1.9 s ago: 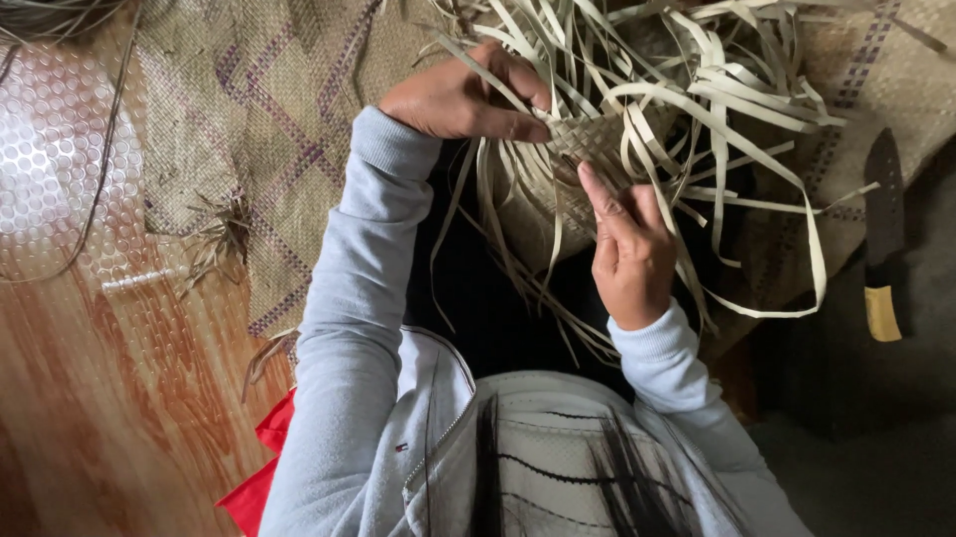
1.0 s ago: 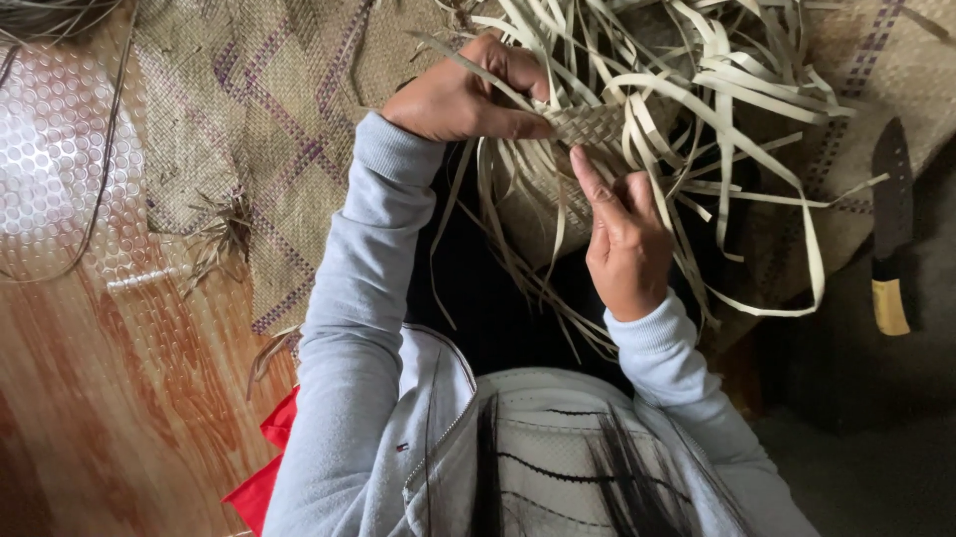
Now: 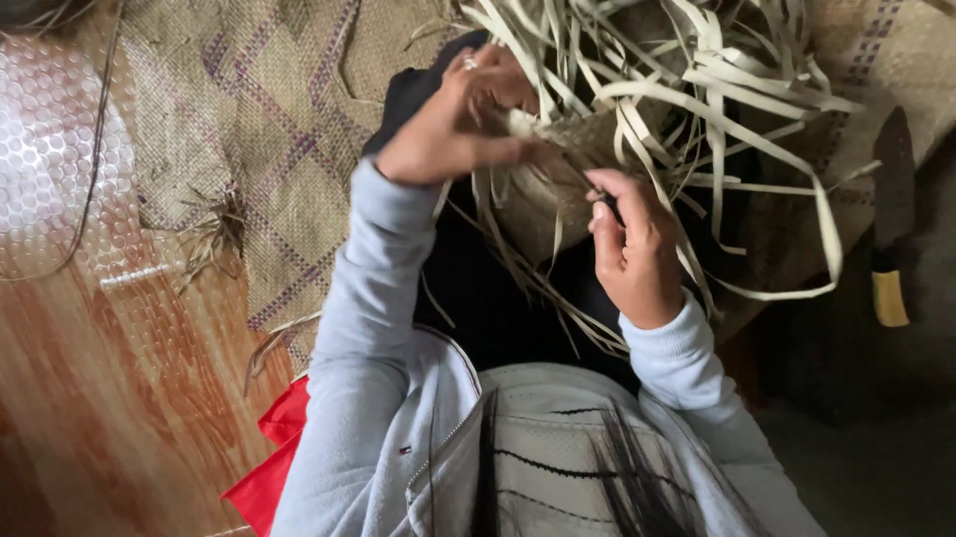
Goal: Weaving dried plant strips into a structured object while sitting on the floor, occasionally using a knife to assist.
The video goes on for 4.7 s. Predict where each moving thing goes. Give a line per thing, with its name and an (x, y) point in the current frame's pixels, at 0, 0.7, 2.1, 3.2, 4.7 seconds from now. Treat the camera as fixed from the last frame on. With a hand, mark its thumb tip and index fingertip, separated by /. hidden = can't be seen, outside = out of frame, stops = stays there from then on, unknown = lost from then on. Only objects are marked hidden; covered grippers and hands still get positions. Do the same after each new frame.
partly woven basket with loose strips: (595, 134) (583, 135) (586, 138) (563, 119) (566, 123)
small black-handled weaving tool: (587, 183) (575, 185) (571, 175) (562, 161) (582, 188)
left hand: (537, 158)/(529, 119) (531, 147)/(532, 138) (541, 146)/(542, 123) (561, 222)/(541, 211) (553, 249)/(547, 245)
right hand: (600, 209)/(592, 174) (584, 200)/(575, 171) (576, 188)/(573, 172) (544, 173)/(557, 159) (566, 247)/(568, 250)

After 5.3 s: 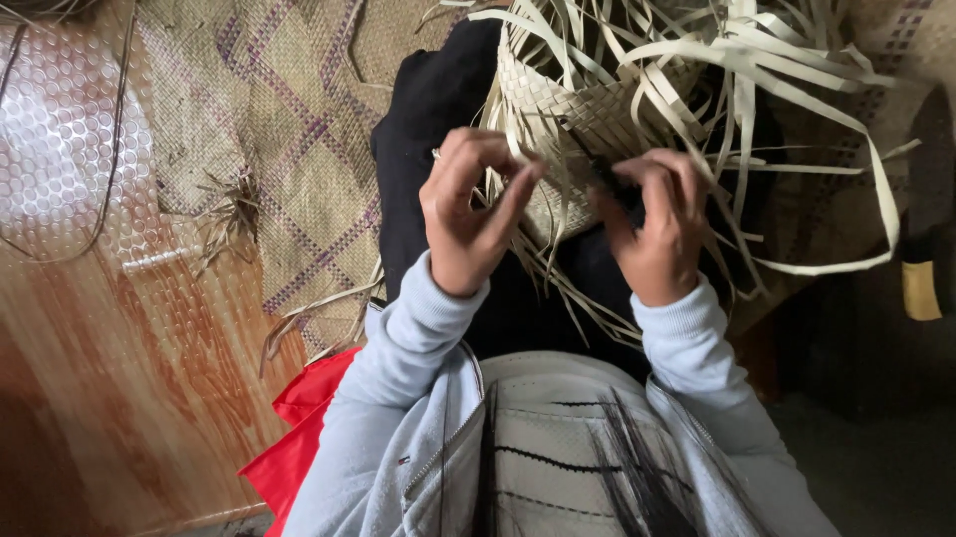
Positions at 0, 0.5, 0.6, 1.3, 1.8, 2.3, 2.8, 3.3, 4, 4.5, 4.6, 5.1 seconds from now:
partly woven basket with loose strips: (586, 112) (588, 112) (590, 113) (589, 119) (587, 119) (591, 114) (595, 115) (599, 112) (598, 119) (603, 111) (608, 112) (581, 112)
small black-handled weaving tool: (597, 161) (593, 160) (595, 161) (592, 167) (592, 168) (612, 182) (617, 179) (632, 168) (663, 154) (705, 206) (706, 209) (658, 254)
left hand: (542, 162)/(525, 167) (555, 131)/(538, 137) (555, 130)/(539, 138) (549, 131)/(543, 122) (555, 138)/(556, 127) (573, 133)/(574, 115) (578, 129)/(563, 124) (574, 122)/(565, 113) (548, 95)/(570, 59) (554, 76)/(551, 86) (557, 81)/(557, 91) (570, 210)/(578, 222)
right hand: (593, 176)/(613, 170) (603, 172)/(605, 166) (599, 174)/(604, 165) (606, 193)/(612, 168) (606, 194)/(612, 170) (615, 200)/(627, 179) (616, 212)/(626, 185) (606, 171)/(620, 158) (617, 155)/(623, 156) (660, 211)/(665, 214) (661, 214)/(665, 216) (616, 265)/(622, 264)

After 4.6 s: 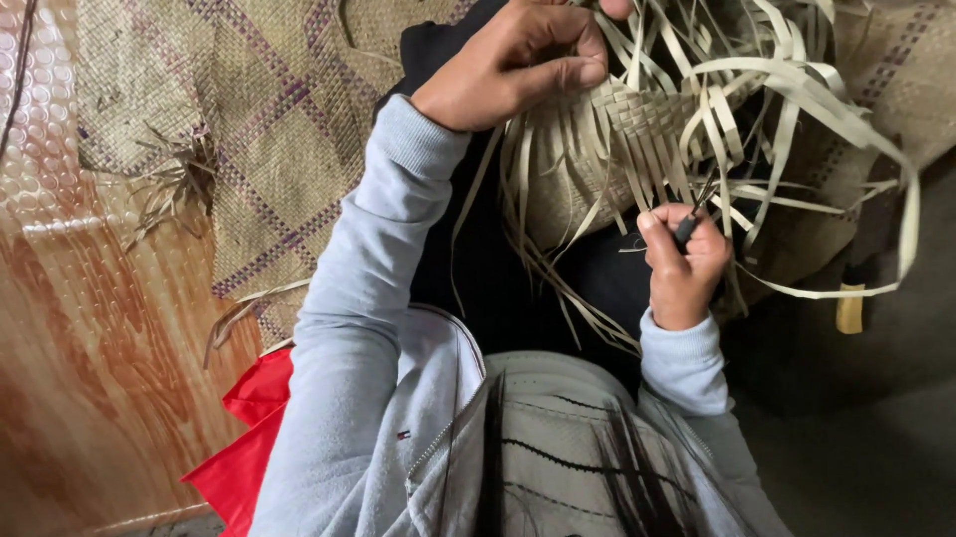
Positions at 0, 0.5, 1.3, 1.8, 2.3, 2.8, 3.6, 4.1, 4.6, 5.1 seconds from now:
partly woven basket with loose strips: (624, 116) (605, 111) (610, 88) (617, 95) (674, 98) (641, 91) (607, 87) (612, 90) stops
knife with yellow and black handle: (868, 242) (868, 242) (868, 242) (868, 242) (868, 242) (874, 188) (913, 245) (723, 218) (649, 227) (639, 244)
small black-handled weaving tool: (689, 222) (638, 260) (668, 293) (626, 252) outside hidden hidden hidden (671, 255) (662, 263)
left hand: (597, 76)/(592, 85) (582, 207)/(582, 220) (564, 125)/(607, 151) (612, 190)/(591, 208) (608, 239)/(611, 226) (621, 221)/(615, 223) (597, 221)/(595, 225) (607, 227)/(602, 218) (618, 218)/(610, 209) (604, 190)/(608, 198)
right hand: (648, 222)/(652, 225) (597, 267)/(604, 266) (626, 289)/(633, 292) (596, 234)/(603, 240) outside/(908, 250) (846, 216)/(877, 205) (941, 211)/(945, 221) (698, 237)/(685, 261) (607, 247)/(619, 257) (608, 268)/(615, 295)

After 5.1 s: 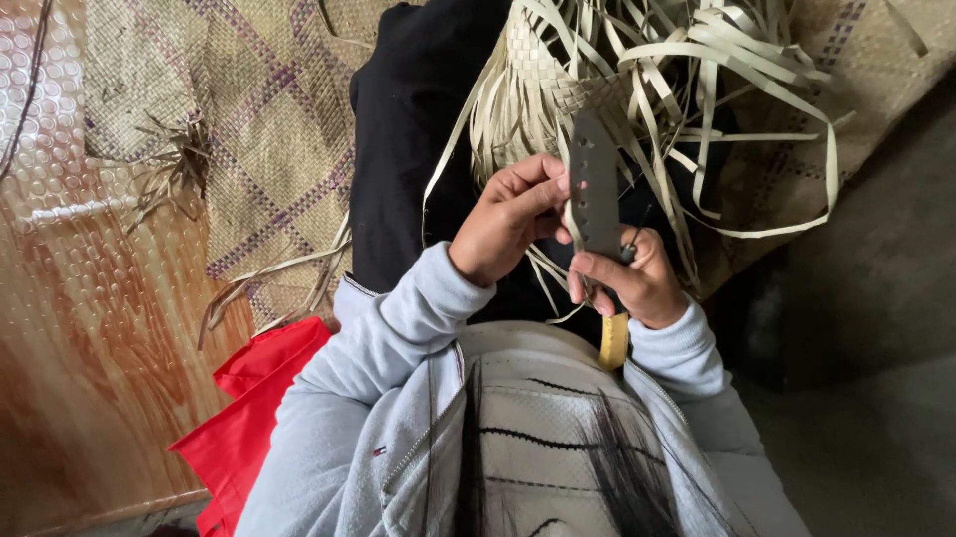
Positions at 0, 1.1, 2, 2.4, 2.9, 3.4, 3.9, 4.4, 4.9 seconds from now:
partly woven basket with loose strips: (568, 82) (584, 94) (564, 120) (564, 120) (573, 104) (571, 103) (574, 113) (581, 104) (598, 127)
knife with yellow and black handle: (599, 231) (584, 242) hidden hidden hidden (796, 230) stops
small black-handled weaving tool: (629, 251) (621, 267) hidden hidden (772, 281) (588, 222) (614, 284) (595, 196) (600, 167)
left hand: (569, 179)/(574, 187) (566, 271)/(558, 254) (281, 224)/(284, 223) (403, 215)/(395, 205) (559, 210)/(551, 224) (559, 224)/(549, 204) (560, 247)/(566, 239) (543, 111)/(527, 108) (564, 151)/(596, 75)
right hand: (575, 258)/(584, 285) (563, 273)/(572, 282) unknown

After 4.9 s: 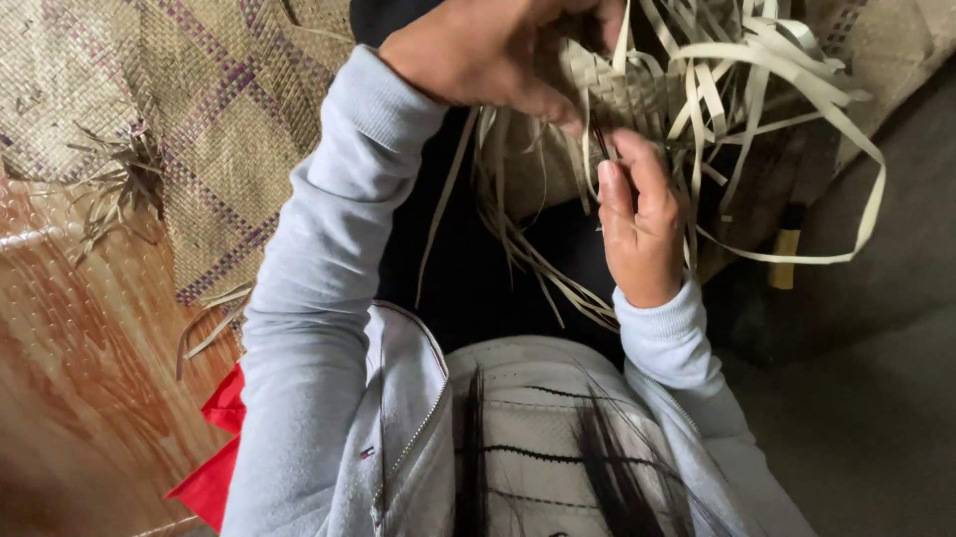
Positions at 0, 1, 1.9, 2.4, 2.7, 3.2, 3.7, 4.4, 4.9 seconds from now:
partly woven basket with loose strips: (605, 104) (604, 106) (613, 98) (601, 79) (611, 60) (603, 68) (609, 73) (613, 74) (603, 77)
small black-handled weaving tool: (605, 149) (608, 126) (594, 115) (599, 126) (597, 115) (590, 108) (591, 127) (590, 129) (631, 154)
left hand: (565, 132)/(604, 44) (599, 73)/(610, 46) (593, 75)/(616, 56) (565, 182)/(594, 159) (537, 181)/(557, 175) (550, 88)/(525, 73) (561, 97)/(556, 85) (566, 77)/(574, 75) (559, 58)/(561, 48)
right hand: (607, 170)/(602, 140) (613, 154)/(605, 124) (601, 138)/(606, 125) (606, 130)/(608, 116) (583, 139)/(593, 134) (595, 133)/(591, 110) (592, 140)/(586, 115) (586, 139)/(587, 122) (595, 134)/(600, 125)

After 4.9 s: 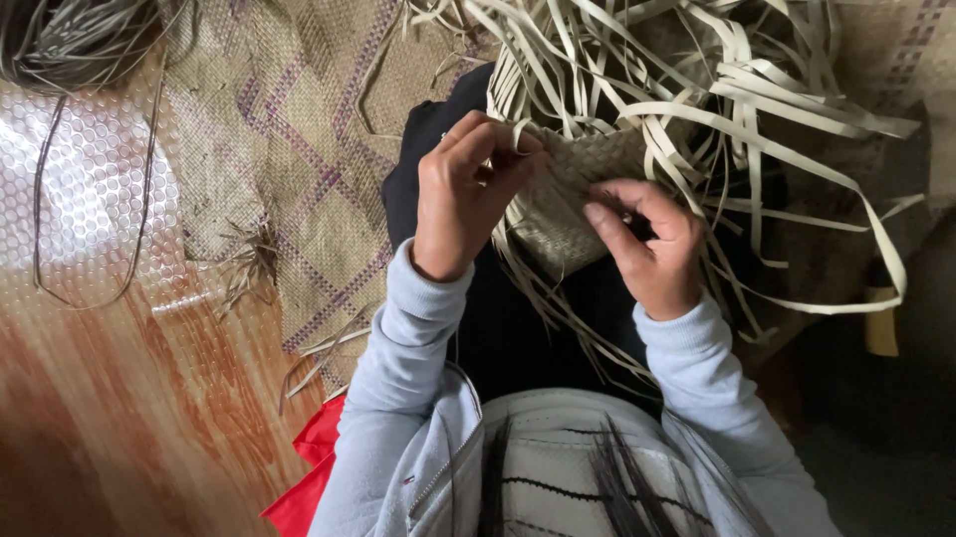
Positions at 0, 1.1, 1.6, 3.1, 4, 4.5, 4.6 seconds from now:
partly woven basket with loose strips: (575, 161) (574, 149) (597, 131) (604, 142) (599, 129) (582, 147) (585, 147)
small black-handled weaving tool: (624, 218) hidden (619, 168) (671, 253) (627, 249) (607, 353) (625, 357)
left hand: (536, 153)/(532, 147) (546, 138)/(534, 144) (551, 149)/(540, 126) (555, 160)/(512, 79) (574, 149)/(535, 71) (589, 307)/(592, 288) (598, 308)/(595, 300)
right hand: (588, 204)/(592, 196) (562, 166)/(578, 170) (573, 155)/(580, 170) (643, 253)/(647, 247) (576, 252)/(579, 249) (600, 352)/(599, 351) (635, 355)/(632, 348)

